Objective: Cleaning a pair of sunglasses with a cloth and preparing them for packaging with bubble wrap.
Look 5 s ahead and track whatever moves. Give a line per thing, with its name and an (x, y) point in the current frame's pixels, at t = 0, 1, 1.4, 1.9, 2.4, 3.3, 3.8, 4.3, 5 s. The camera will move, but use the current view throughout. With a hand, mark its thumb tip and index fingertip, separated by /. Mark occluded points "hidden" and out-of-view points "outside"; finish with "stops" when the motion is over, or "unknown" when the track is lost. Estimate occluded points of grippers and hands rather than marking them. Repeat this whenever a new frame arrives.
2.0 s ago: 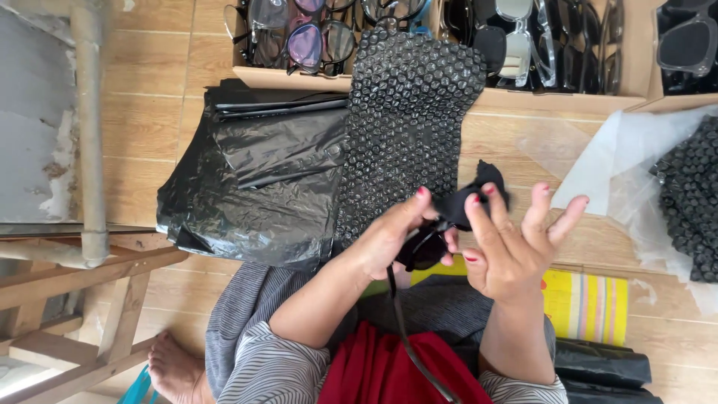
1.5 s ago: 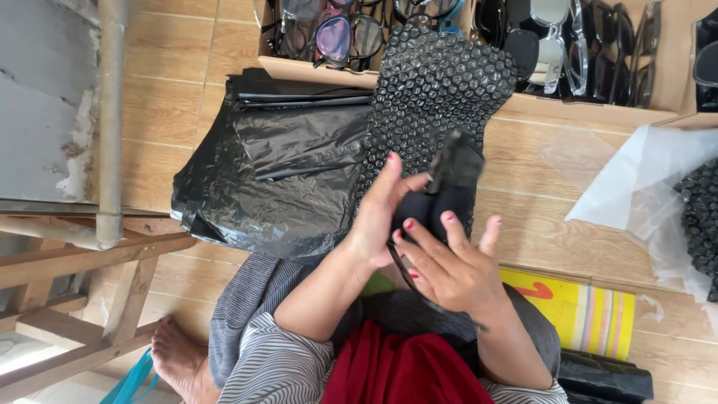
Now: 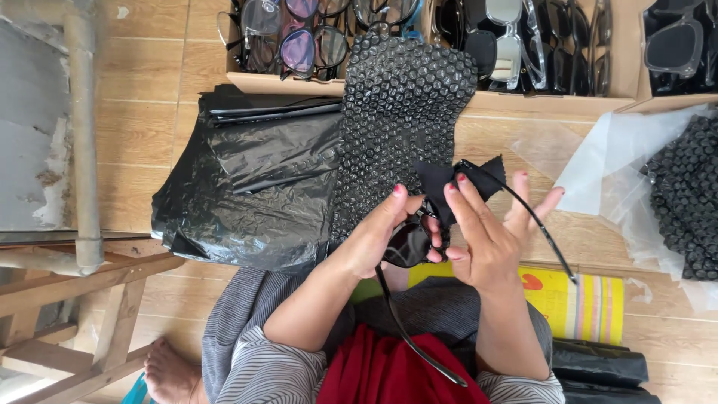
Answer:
black sunglasses: (431, 221) (427, 225) (424, 230) (432, 233) (430, 233) (425, 224) (410, 288) (414, 333) outside
black cleaning cloth: (454, 185) (429, 212) (446, 207) (459, 201) (452, 197) (442, 221) (425, 281) (472, 369) outside
left hand: (403, 189)/(448, 206) (426, 217)/(436, 226) (400, 211)/(438, 239) (415, 229)/(431, 260) (407, 222)/(430, 251) (394, 221)/(447, 222) (370, 258)/(432, 255) (378, 317)/(429, 288) outside
right hand: (449, 256)/(447, 186) (454, 269)/(440, 212) (480, 258)/(461, 200) (466, 248)/(467, 195) (464, 251)/(460, 198) (421, 282)/(409, 234) (430, 324)/(427, 280) (498, 360)/(495, 376) outside

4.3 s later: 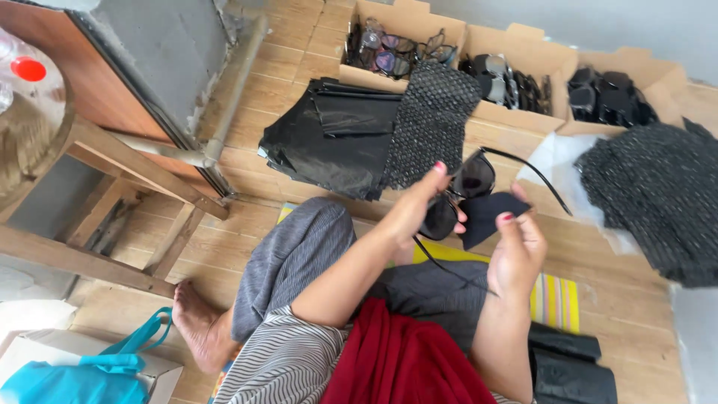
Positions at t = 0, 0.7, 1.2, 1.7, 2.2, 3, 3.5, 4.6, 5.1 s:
black sunglasses: (455, 196) (453, 317) (455, 316) (447, 264) (408, 208) (390, 192) (399, 197) (420, 196) (404, 173)
black cleaning cloth: (489, 215) (465, 311) (502, 296) (487, 243) (436, 191) (411, 174) (418, 170) (417, 183) (411, 203)
left hand: (445, 164)/(462, 181) (447, 274)/(486, 273) (464, 274)/(495, 288) (457, 223)/(482, 249) (412, 190)/(436, 208) (387, 160)/(416, 191) (399, 163)/(424, 190) (411, 172)/(435, 189) (395, 146)/(426, 163)
right hand: (504, 207)/(503, 213) (460, 379)/(446, 297) (504, 353)/(511, 272) (493, 286)/(498, 222) (445, 238)/(462, 191) (409, 227)/(403, 186) (416, 225)/(413, 182) (429, 203)/(406, 193) (413, 236)/(390, 217)

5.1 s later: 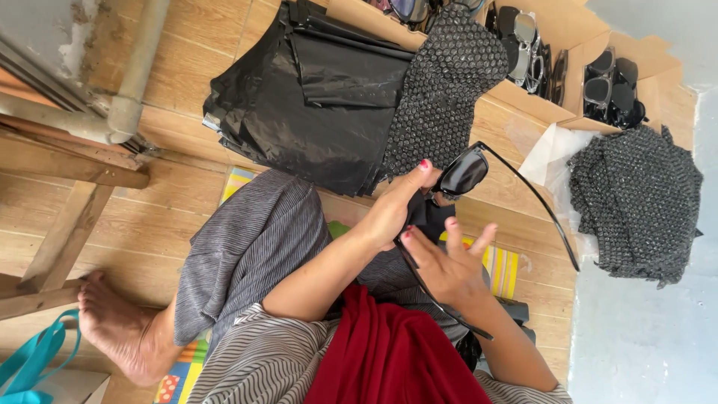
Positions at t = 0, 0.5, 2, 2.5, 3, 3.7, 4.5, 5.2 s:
black sunglasses: (440, 193) (442, 192) (519, 227) (516, 192) (513, 173) (526, 164) (522, 169) (520, 174)
black cleaning cloth: (429, 217) (426, 218) (548, 219) (617, 214) (482, 180) (504, 188) (532, 191) (477, 191)
left hand: (438, 159)/(465, 180) (421, 164)/(457, 178) (462, 226)/(472, 200) (451, 206)/(450, 213) (449, 196)/(462, 203) (456, 211)/(473, 204) (449, 212)/(462, 203) (444, 206)/(454, 204)
right hand: (427, 256)/(402, 234) (430, 244)/(411, 219) (595, 226)/(596, 210) (648, 238)/(629, 211) (440, 256)/(456, 193) (462, 253)/(477, 188) (484, 247)/(501, 198) (443, 253)/(446, 204)

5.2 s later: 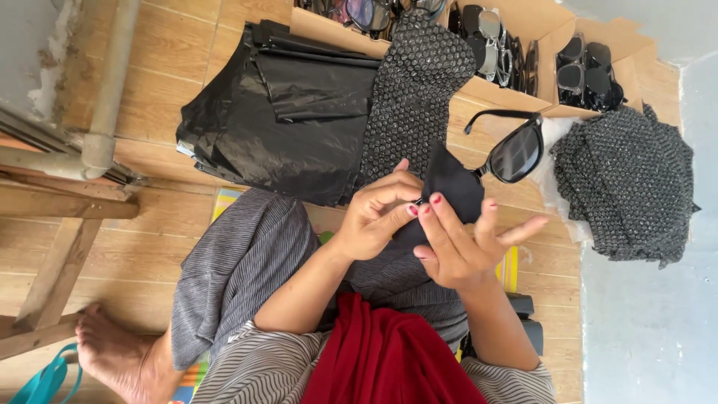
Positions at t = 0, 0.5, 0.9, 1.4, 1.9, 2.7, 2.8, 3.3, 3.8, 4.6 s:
black sunglasses: (488, 168) (494, 178) (487, 197) (477, 195) (475, 157) (486, 169) (482, 169) (503, 186) (510, 186) (500, 162)
black cleaning cloth: (451, 189) (456, 199) (526, 190) (496, 226) (507, 242) (468, 258) (498, 266) (464, 217) (466, 209) (487, 189)
left hand: (418, 207)/(428, 204) (414, 204)/(429, 203) (416, 214)/(432, 214) (403, 199)/(417, 205) (422, 211)/(423, 191) (437, 214)/(442, 191) (426, 212)/(434, 189) (429, 209)/(451, 204) (427, 214)/(442, 226) (438, 221)/(448, 222)
right hand: (423, 253)/(423, 204) (432, 261)/(432, 217) (532, 221)/(550, 161) (482, 239)/(478, 225) (550, 239)/(550, 225) (520, 209)/(514, 189) (526, 207)/(518, 184) (456, 244)/(464, 215) (473, 213)/(468, 206) (464, 208)/(459, 206)

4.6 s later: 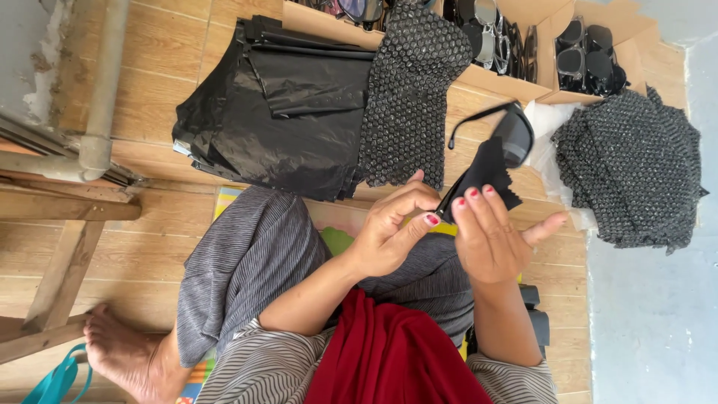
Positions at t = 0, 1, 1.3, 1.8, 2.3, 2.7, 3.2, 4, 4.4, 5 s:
black sunglasses: (494, 151) (468, 188) (454, 212) (449, 226) (436, 269) (461, 217) (467, 206) (472, 201) (482, 199) (485, 212)
black cleaning cloth: (482, 180) (466, 193) (601, 231) (464, 225) (461, 282) (674, 246) (501, 192) (509, 179) (516, 171) (529, 193)
left hand: (433, 213)/(443, 214) (412, 209)/(428, 215) (395, 210)/(403, 210) (409, 231)/(411, 234) (414, 269)/(410, 267) (398, 225)/(405, 227) (402, 224)/(415, 222) (408, 224)/(420, 220) (423, 226)/(432, 223) (427, 228)/(431, 231)
right hand: (460, 200)/(455, 197) (509, 207)/(499, 194) (634, 233)/(630, 225) (440, 290)/(453, 222) (449, 285)/(448, 274) (697, 256)/(704, 236) (483, 251)/(503, 192) (505, 222)/(517, 161) (525, 198)/(561, 178) (505, 203)/(558, 163)

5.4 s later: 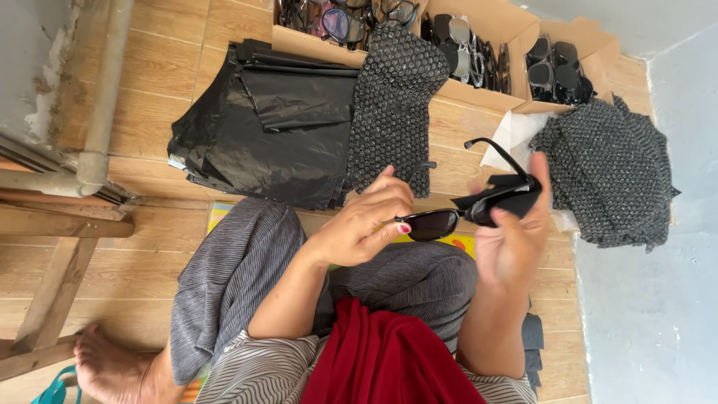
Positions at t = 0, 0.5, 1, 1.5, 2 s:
black sunglasses: (462, 214) (439, 198) (418, 186) (408, 185) (429, 186)
black cleaning cloth: (505, 199) (484, 239) (469, 234) (629, 245) (472, 192)
left hand: (407, 225)/(415, 231) (431, 201)/(454, 211) (410, 185)/(424, 187) (401, 186)/(417, 190) (423, 208)/(417, 207)
right hand: (489, 205)/(539, 160) (472, 224)/(540, 246) (439, 229)/(531, 218) (648, 254)/(697, 238) (475, 200)/(499, 153)

